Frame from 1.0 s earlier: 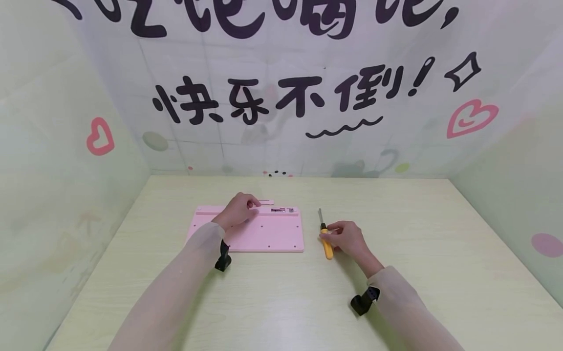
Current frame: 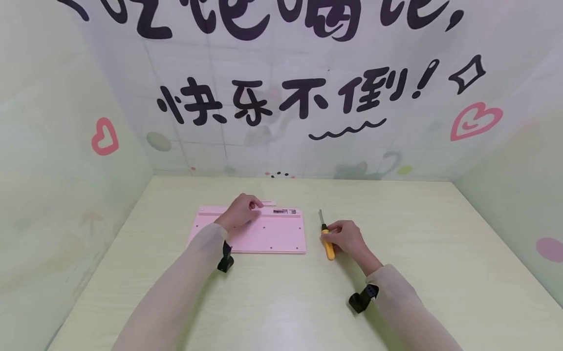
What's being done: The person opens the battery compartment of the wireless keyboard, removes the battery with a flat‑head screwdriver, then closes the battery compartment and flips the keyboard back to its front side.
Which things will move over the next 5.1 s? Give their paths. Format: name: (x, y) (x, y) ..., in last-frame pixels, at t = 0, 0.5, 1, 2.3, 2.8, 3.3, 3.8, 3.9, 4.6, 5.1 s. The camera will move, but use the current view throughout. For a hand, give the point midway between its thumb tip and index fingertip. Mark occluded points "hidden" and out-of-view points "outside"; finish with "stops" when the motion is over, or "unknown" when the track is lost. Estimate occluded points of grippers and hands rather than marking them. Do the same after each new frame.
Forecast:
yellow-handled flat-head screwdriver: (326, 235) (324, 231) (324, 222) (313, 215) (314, 211) (313, 207) (310, 201) (308, 200) (301, 196) (294, 195)
right hand: (327, 235) (324, 231) (324, 223) (315, 216) (315, 212) (315, 207) (311, 202) (310, 201) (302, 196) (294, 190)

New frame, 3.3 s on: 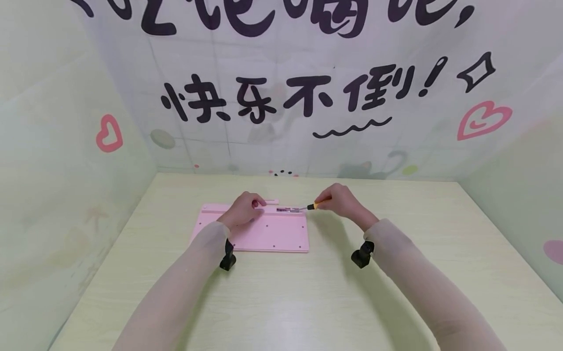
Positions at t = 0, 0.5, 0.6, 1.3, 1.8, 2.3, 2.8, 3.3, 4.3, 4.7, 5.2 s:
yellow-handled flat-head screwdriver: (317, 206) (313, 200) (312, 199) (304, 195) (298, 194) (309, 198) (316, 205) (305, 195) (313, 204) (317, 211) (318, 213)
right hand: (318, 206) (314, 201) (313, 200) (306, 195) (298, 189) (309, 199) (317, 205) (308, 195) (313, 205) (318, 212) (319, 214)

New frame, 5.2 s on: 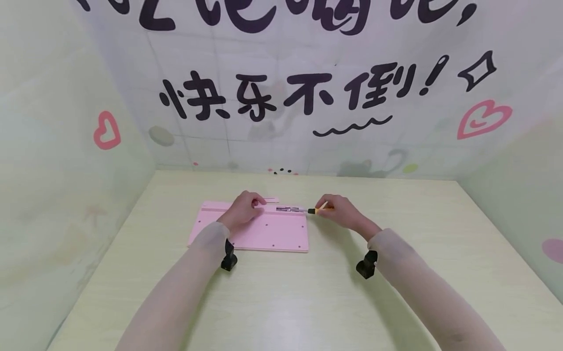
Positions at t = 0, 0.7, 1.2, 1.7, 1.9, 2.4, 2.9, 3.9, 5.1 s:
yellow-handled flat-head screwdriver: (318, 212) (318, 221) (317, 226) (320, 228) (322, 228) (327, 228) (335, 232) (339, 235) (331, 236)
left hand: (265, 209) (270, 209) (283, 210) (285, 212) (289, 212) (287, 212) (287, 210) (287, 211) (293, 207)
right hand: (319, 213) (319, 223) (317, 228) (320, 230) (322, 231) (326, 232) (334, 233) stops

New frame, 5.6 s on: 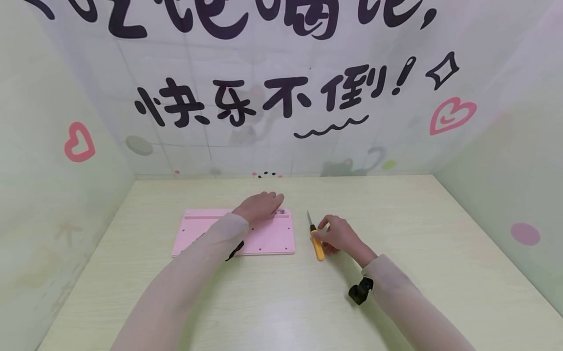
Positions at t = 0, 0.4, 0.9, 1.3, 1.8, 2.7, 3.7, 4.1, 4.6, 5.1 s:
small black battery: (274, 212) (273, 212) (273, 211) (270, 210) (269, 208) (247, 199) (233, 204) stops
left hand: (276, 208) (276, 209) (273, 210) (273, 212) (274, 211) (251, 201) (235, 205) stops
right hand: (318, 234) (314, 229) (298, 231) (289, 234) stops

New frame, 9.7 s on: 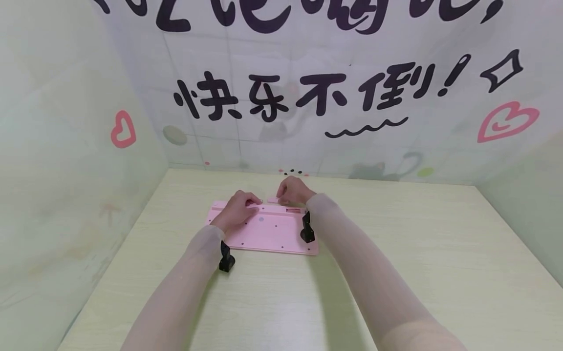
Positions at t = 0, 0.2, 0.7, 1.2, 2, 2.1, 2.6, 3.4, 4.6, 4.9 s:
pink battery cover: (277, 199) (277, 197) (279, 196) (285, 202) (295, 209) stops
right hand: (279, 201) (279, 199) (283, 197) (290, 204) (299, 209) stops

